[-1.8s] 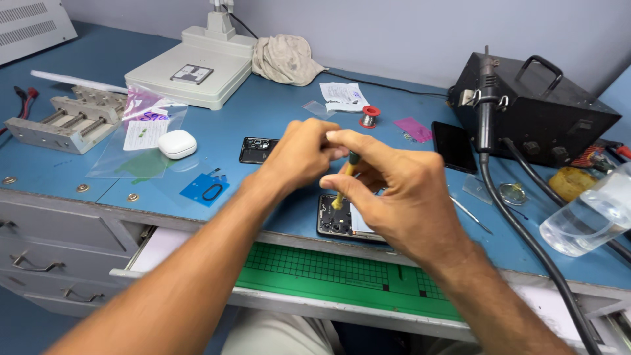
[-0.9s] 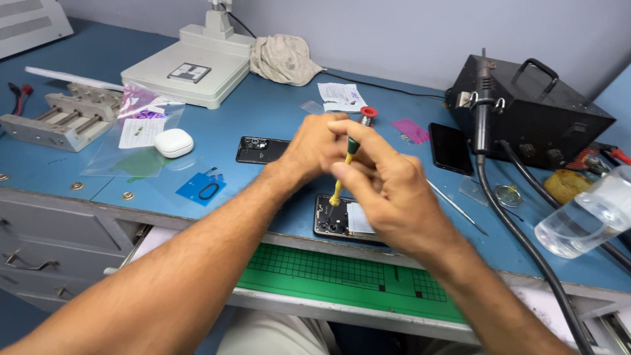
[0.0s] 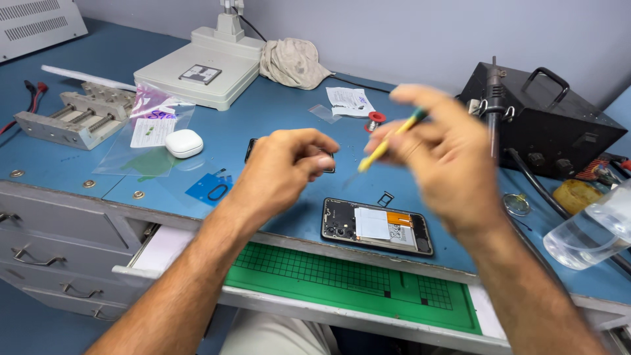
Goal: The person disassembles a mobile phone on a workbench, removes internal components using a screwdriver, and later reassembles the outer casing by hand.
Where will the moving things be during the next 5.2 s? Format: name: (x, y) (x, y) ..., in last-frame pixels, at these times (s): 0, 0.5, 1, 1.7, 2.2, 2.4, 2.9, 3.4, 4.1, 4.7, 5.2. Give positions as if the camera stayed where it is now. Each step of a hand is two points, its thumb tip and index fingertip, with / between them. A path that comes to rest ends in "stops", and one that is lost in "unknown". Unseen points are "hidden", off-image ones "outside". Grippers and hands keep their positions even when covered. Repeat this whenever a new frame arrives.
yellow screwdriver with green cap: (384, 148) (431, 125) (451, 143) (452, 177) (445, 177) (455, 180) (455, 179) (449, 181) (477, 151) (473, 166) (469, 163)
left hand: (332, 161)/(336, 148) (381, 164)/(387, 159) (408, 183)/(418, 180) (396, 210)/(427, 176) (386, 189)/(409, 167) (363, 153)/(368, 142) (354, 147)/(360, 140) (355, 158)/(359, 151) (372, 155)/(376, 153) (420, 205)/(431, 207) (416, 200)/(436, 196)
right hand: (392, 132)/(392, 94) (449, 109)/(453, 73) (460, 131)/(464, 95) (458, 167)/(456, 144) (444, 169)/(449, 139) (457, 165)/(457, 135) (457, 164)/(457, 132) (449, 172)/(449, 136) (483, 133)/(485, 103) (488, 145)/(483, 118) (476, 147)/(474, 128)

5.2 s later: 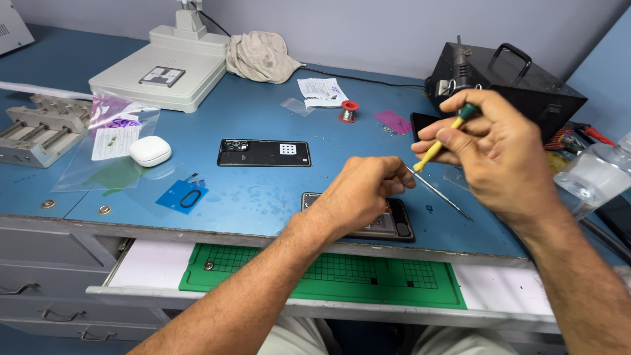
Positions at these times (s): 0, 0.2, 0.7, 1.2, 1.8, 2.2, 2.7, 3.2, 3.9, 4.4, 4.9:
yellow screwdriver with green cap: (438, 145) (423, 161) (418, 160) (417, 161) (412, 163) (412, 164) (413, 168) (422, 165) (463, 131) (449, 123) (455, 129)
left hand: (390, 187)/(409, 181) (380, 191)/(405, 187) (379, 192)/(401, 188) (330, 141)/(346, 130) (311, 135)/(318, 126) (317, 126)/(322, 124) (315, 134)/(324, 129) (317, 129)/(326, 126) (318, 125)/(327, 114) (393, 156)/(404, 143) (399, 167)/(412, 150)
right hand: (443, 128)/(440, 109) (426, 141)/(423, 123) (418, 147)/(416, 128) (416, 150)/(417, 116) (406, 150)/(406, 118) (410, 149)/(406, 120) (411, 151)/(409, 124) (430, 147)/(426, 117) (474, 108)/(479, 78) (467, 98)/(471, 70) (473, 106)/(475, 81)

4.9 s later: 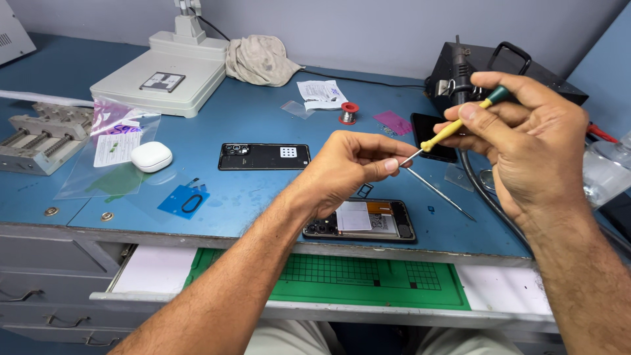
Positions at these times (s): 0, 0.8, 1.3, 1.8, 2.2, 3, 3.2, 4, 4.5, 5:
yellow screwdriver with green cap: (453, 128) (429, 165) (422, 177) (426, 183) (426, 184) (424, 186) (422, 183) (438, 172) (469, 142) (462, 143)
left hand: (398, 167)/(411, 150) (392, 201)/(422, 155) (389, 209)/(415, 146) (344, 174)/(359, 131) (325, 176)/(332, 156) (389, 251)/(405, 224) (381, 264)/(398, 235) (382, 212)/(389, 204) (410, 189)/(418, 188) (412, 190)/(421, 188)
right hand: (470, 105)/(472, 80) (434, 150)/(432, 126) (429, 168)/(417, 143) (425, 176)/(422, 142) (425, 173)/(423, 141) (426, 175)/(422, 139) (429, 175)/(425, 136) (445, 152)/(448, 116) (483, 117)/(485, 86) (473, 119)/(474, 86)

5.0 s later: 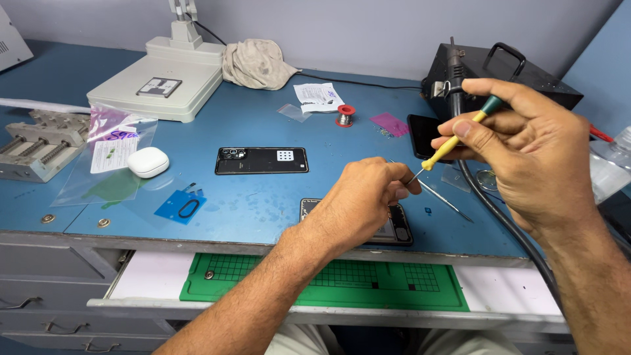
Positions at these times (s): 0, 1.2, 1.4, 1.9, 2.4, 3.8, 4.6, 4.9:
yellow screwdriver with green cap: (453, 143) (423, 180) (431, 178) (429, 179) (419, 175) (443, 163) (425, 182) (426, 186)
left hand: (405, 190)/(414, 189) (381, 202)/(401, 173) (347, 159)/(361, 142) (327, 138)/(334, 133) (361, 155)/(365, 150) (397, 208)/(418, 189) (370, 201)/(389, 171) (319, 141)/(325, 130)
right hand: (462, 120)/(463, 87) (426, 168)/(421, 143) (430, 167)/(427, 133) (429, 166)/(427, 128) (420, 164)/(416, 128) (445, 149)/(448, 118) (420, 173)/(422, 143) (427, 171)/(422, 136)

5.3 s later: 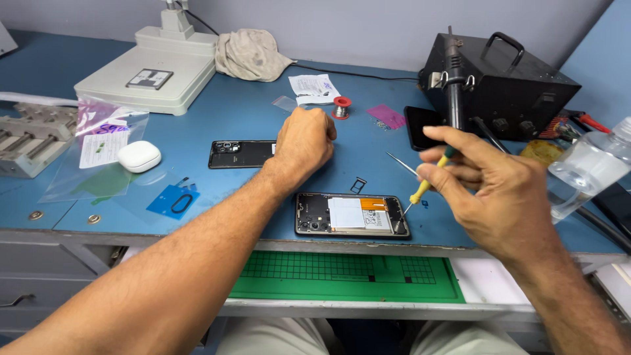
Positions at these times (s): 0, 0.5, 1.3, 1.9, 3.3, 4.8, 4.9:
yellow screwdriver with green cap: (427, 182) (427, 180) (457, 167) (441, 184) (440, 197) (433, 198) (427, 192)
left hand: (324, 141)/(331, 135) (381, 206)/(384, 190) (405, 212)/(417, 214) (387, 227)/(419, 217) (301, 162)/(313, 156) (373, 228)/(395, 209) (371, 225)/(393, 207)
right hand: (428, 170)/(428, 130) (428, 170)/(426, 131) (474, 152)/(474, 111) (448, 173)/(447, 144) (444, 193)/(439, 147) (431, 188)/(427, 146) (425, 187)/(424, 139)

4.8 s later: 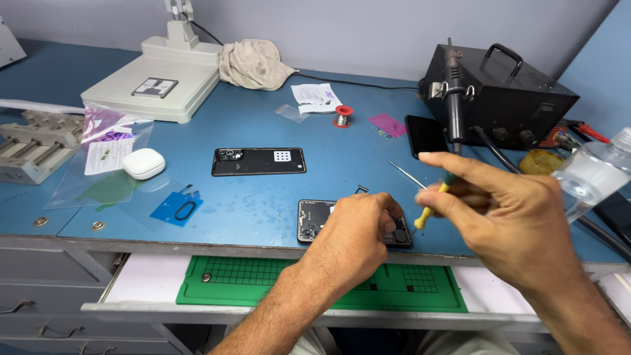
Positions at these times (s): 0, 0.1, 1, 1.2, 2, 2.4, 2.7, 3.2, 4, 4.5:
yellow screwdriver with green cap: (431, 205) (425, 200) (447, 163) (447, 164) (423, 198) (420, 204) (421, 203) (426, 202) (418, 201) (431, 183)
left hand: (372, 235)/(394, 216) (370, 232)/(392, 214) (395, 211)/(406, 206) (399, 208)/(410, 203) (368, 236)/(403, 209) (374, 239)/(397, 213) (374, 244)/(396, 211) (344, 191)/(361, 168) (357, 267)/(356, 190) (352, 267)/(349, 198)
right hand: (429, 196)/(424, 155) (423, 194)/(422, 148) (461, 149)/(463, 106) (462, 148)/(464, 105) (430, 190)/(421, 156) (422, 198)/(414, 162) (422, 190)/(414, 151) (425, 192)/(422, 147) (421, 189)/(415, 149) (424, 172)/(432, 125)

